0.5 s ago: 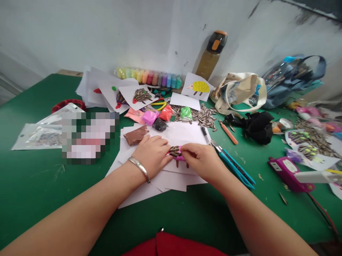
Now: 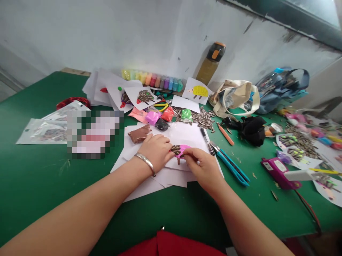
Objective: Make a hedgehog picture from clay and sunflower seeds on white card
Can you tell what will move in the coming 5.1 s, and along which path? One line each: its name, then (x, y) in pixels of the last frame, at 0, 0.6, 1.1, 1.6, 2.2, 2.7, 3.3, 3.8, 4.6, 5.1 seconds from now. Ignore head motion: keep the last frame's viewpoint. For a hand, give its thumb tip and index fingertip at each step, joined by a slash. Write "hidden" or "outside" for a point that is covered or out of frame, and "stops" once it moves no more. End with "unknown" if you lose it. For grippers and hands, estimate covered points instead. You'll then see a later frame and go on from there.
striped sunflower seed: (181, 156) (180, 156) (179, 156) (178, 155) (180, 156) (178, 154) (178, 155) (175, 155) stops
left hand: (176, 153)/(169, 153) (176, 152)/(170, 153) (175, 152)/(169, 153) (176, 152)/(169, 153) (175, 152)/(169, 152) (176, 152)/(169, 152) (174, 150)/(169, 153) (169, 149)/(170, 152) (164, 152)/(171, 152) (162, 151)/(170, 151)
right hand: (186, 156)/(181, 156) (186, 157)/(178, 155) (185, 154)/(180, 153) (183, 156)/(180, 159) (183, 156)/(182, 157) (182, 155)/(180, 161) (187, 152)/(184, 155) (181, 162)/(173, 159) (178, 163)/(171, 155) (185, 156)/(179, 148)

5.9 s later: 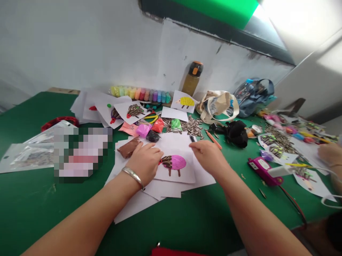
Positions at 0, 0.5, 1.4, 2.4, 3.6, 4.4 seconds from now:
striped sunflower seed: hidden hidden (194, 135) (175, 155) stops
left hand: (156, 160)/(162, 158) (151, 162)/(157, 162) (153, 162)/(156, 165) (158, 161)/(164, 161) (158, 162)/(169, 157) (159, 163)/(169, 157)
right hand: (194, 148)/(188, 149) (197, 136)/(194, 139) (198, 138)/(191, 137) (179, 155)/(174, 155) (179, 153)/(173, 154) (178, 154)/(174, 150)

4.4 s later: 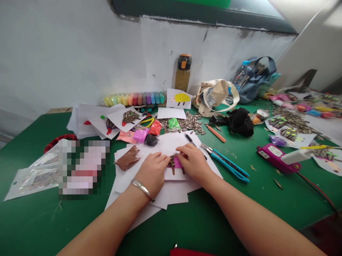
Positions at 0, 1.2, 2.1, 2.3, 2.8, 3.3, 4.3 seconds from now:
striped sunflower seed: hidden (198, 132) (178, 153) (175, 155) stops
right hand: (180, 154)/(174, 151) (203, 132)/(198, 135) (184, 155)/(179, 155) (183, 155)/(176, 157) (179, 156)/(176, 161) (177, 157)/(174, 161) (180, 155)/(180, 161)

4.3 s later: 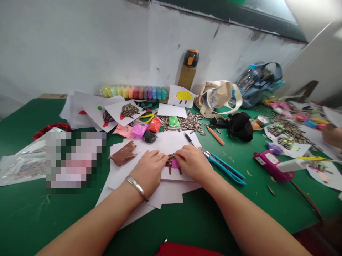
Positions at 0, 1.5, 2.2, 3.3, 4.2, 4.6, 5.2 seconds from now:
striped sunflower seed: hidden hidden hidden hidden (180, 129) (183, 146) (175, 160)
left hand: (158, 166)/(169, 157) (161, 165)/(170, 158) (162, 165)/(170, 159) (162, 165)/(169, 158) (160, 168)/(169, 158) (160, 167)/(169, 159) (166, 165)/(169, 161)
right hand: (178, 154)/(177, 160) (179, 157)/(174, 160) (177, 159)/(177, 164) (178, 158)/(180, 166) (184, 130)/(183, 133) (186, 144)/(184, 147) (178, 161)/(175, 163)

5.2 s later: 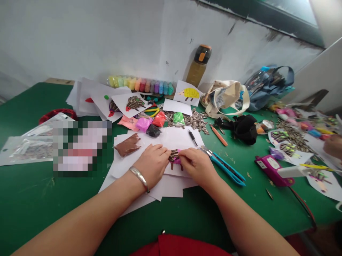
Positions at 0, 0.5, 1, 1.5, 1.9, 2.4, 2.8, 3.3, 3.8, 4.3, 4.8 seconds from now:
striped sunflower seed: hidden hidden hidden hidden hidden hidden hidden hidden (182, 127) (184, 130) (178, 158)
left hand: (168, 160)/(171, 156) (169, 159)/(172, 156) (168, 160)/(172, 156) (169, 160)/(172, 156) (169, 160)/(172, 155) (168, 159)/(172, 154) (168, 160)/(171, 154) (168, 160)/(171, 154) (167, 161)/(171, 155) (167, 160)/(171, 156) (174, 163)/(178, 159)
right hand: (181, 157)/(177, 159) (180, 158)/(177, 163) (181, 159)/(176, 161) (180, 158)/(175, 161) (182, 158)/(181, 159) (181, 158)/(180, 163) (179, 157)/(179, 163) (189, 147)/(185, 149) (185, 129)/(184, 130) (188, 131)/(186, 133) (184, 164)/(179, 167)

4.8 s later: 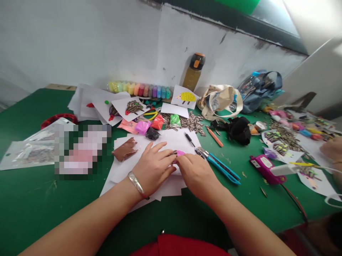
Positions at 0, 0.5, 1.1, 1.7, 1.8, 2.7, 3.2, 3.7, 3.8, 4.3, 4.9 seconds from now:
left hand: (173, 164)/(176, 160) (171, 159)/(174, 158) (168, 159)/(169, 150) (170, 161)/(171, 152) (170, 161)/(171, 152) (170, 161)/(171, 153) (170, 161)/(171, 153) (170, 161)/(171, 153) (170, 161)/(171, 153) (170, 161)/(171, 150) (171, 164)/(170, 153)
right hand: (182, 165)/(177, 168) (178, 157)/(173, 160) (182, 163)/(177, 166) (182, 163)/(177, 167) (181, 163)/(177, 167) (180, 162)/(180, 166) (178, 162)/(178, 166) (179, 162)/(178, 167) (178, 162)/(178, 167) (185, 156)/(182, 159) (176, 130)/(176, 133)

